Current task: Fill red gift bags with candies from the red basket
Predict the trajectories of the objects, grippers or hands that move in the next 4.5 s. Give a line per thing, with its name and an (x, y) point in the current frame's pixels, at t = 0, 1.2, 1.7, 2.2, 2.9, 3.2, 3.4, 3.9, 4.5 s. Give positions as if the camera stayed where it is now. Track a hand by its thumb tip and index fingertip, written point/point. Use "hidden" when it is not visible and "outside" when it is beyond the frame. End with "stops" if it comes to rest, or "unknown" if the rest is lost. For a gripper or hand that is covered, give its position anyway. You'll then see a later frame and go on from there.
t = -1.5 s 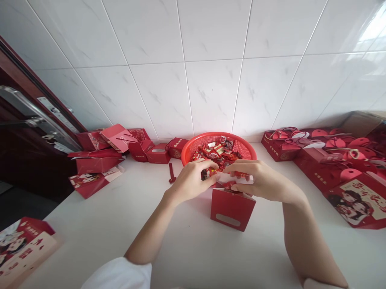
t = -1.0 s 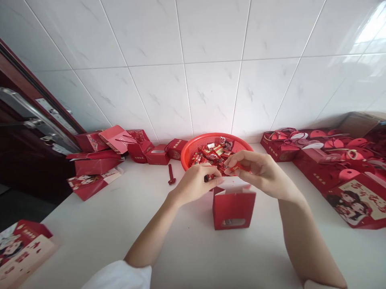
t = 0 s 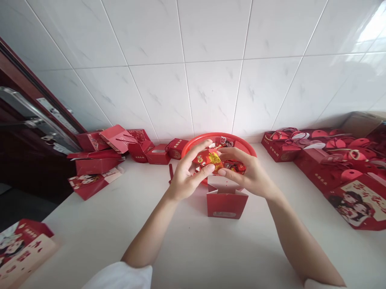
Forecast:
red gift bag with window: (226, 201) (226, 201) (226, 201) (226, 201) (226, 204) (226, 203) (226, 201) (222, 185) (225, 194)
handful of wrapped candies: (217, 163) (227, 170) (234, 168) (230, 172) hidden hidden hidden hidden hidden
left hand: (214, 166)/(211, 142) (224, 170)/(225, 162) (224, 175)/(224, 167) (226, 195)/(225, 179) (226, 199)/(225, 187) (224, 199)/(226, 188) (219, 190)/(229, 184) (212, 165)/(214, 149) (212, 163)/(207, 158)
right hand: (219, 171)/(216, 154) (228, 159)/(230, 158) (239, 149)/(247, 153) (231, 162)/(238, 164) (225, 189)/(223, 195) (226, 187)/(220, 193) (227, 181)/(221, 185) (232, 162)/(227, 148) (237, 163)/(231, 156)

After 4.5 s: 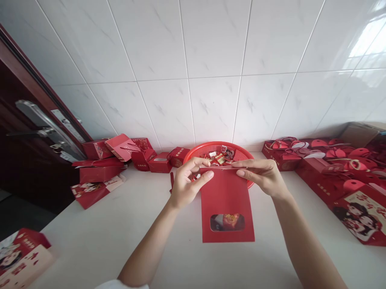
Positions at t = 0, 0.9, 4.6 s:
red gift bag with window: (226, 204) (223, 194) hidden
gift bag with cartoon couple: (22, 258) (22, 258) (92, 231)
left hand: (214, 172)/(209, 167) (212, 169)/(214, 164) (145, 204)/(138, 211)
right hand: (238, 173)/(232, 165) (234, 170)/(234, 172) (285, 203)/(284, 208)

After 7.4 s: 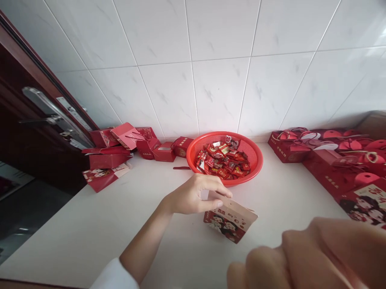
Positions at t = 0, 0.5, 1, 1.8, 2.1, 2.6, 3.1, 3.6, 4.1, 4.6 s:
gift bag with cartoon couple: (229, 219) (224, 212) (229, 208) (209, 213) (208, 214) (218, 209) (226, 205) stops
left hand: (222, 202)/(232, 200) (227, 198)/(236, 197) (215, 190)/(217, 198) (211, 190)/(217, 192) (210, 203)/(216, 197) (221, 198)/(230, 182) (211, 163)/(216, 165) (204, 160)/(211, 160) (212, 165)/(214, 163) (223, 151)/(214, 155)

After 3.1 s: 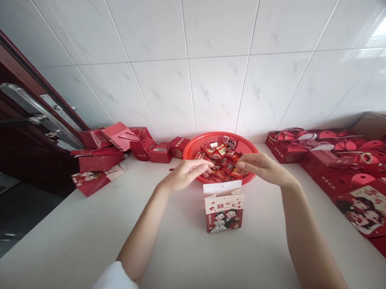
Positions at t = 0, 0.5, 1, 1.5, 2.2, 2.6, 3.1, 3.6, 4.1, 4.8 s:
left hand: (208, 166)/(214, 167) (201, 161)/(208, 162) (210, 166)/(211, 164) (221, 152)/(212, 157) (221, 151)/(214, 163) (205, 169)/(212, 167) (197, 151)/(201, 152) (206, 177)/(205, 172) (204, 157)/(211, 158) (204, 155)/(209, 159)
right hand: (236, 165)/(238, 172) (221, 160)/(221, 164) (221, 163)/(218, 164) (216, 162)/(216, 158) (223, 156)/(222, 153) (232, 150)/(234, 146) stops

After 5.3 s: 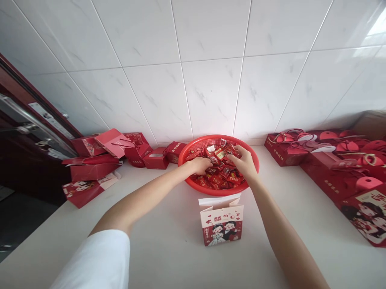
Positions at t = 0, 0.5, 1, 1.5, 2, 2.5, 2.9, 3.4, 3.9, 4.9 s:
red wrapped candy packets: hidden (221, 160) (219, 161) (220, 162) (220, 162) (220, 162) (220, 163) (220, 163) (220, 163) (246, 148)
right hand: (227, 154)/(228, 151) (227, 154)/(228, 151) (224, 159)/(228, 155) (223, 158)/(228, 154) (224, 158)/(227, 154) (224, 158)/(227, 154) (223, 158)/(225, 154) (222, 159)/(225, 154) (222, 159)/(225, 157) (242, 146)/(245, 147)

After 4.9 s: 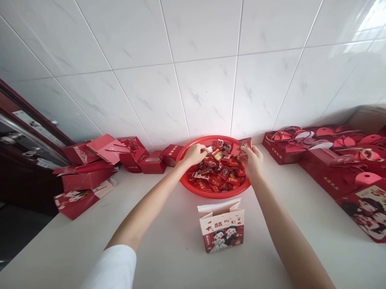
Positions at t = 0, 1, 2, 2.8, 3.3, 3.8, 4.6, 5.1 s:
left hand: (205, 152)/(208, 155) (221, 171)/(216, 170) (224, 174)/(222, 173) (224, 162)/(225, 155) (227, 176)/(231, 171) (221, 171)/(221, 169) (227, 184)/(233, 176) (230, 191)/(236, 185)

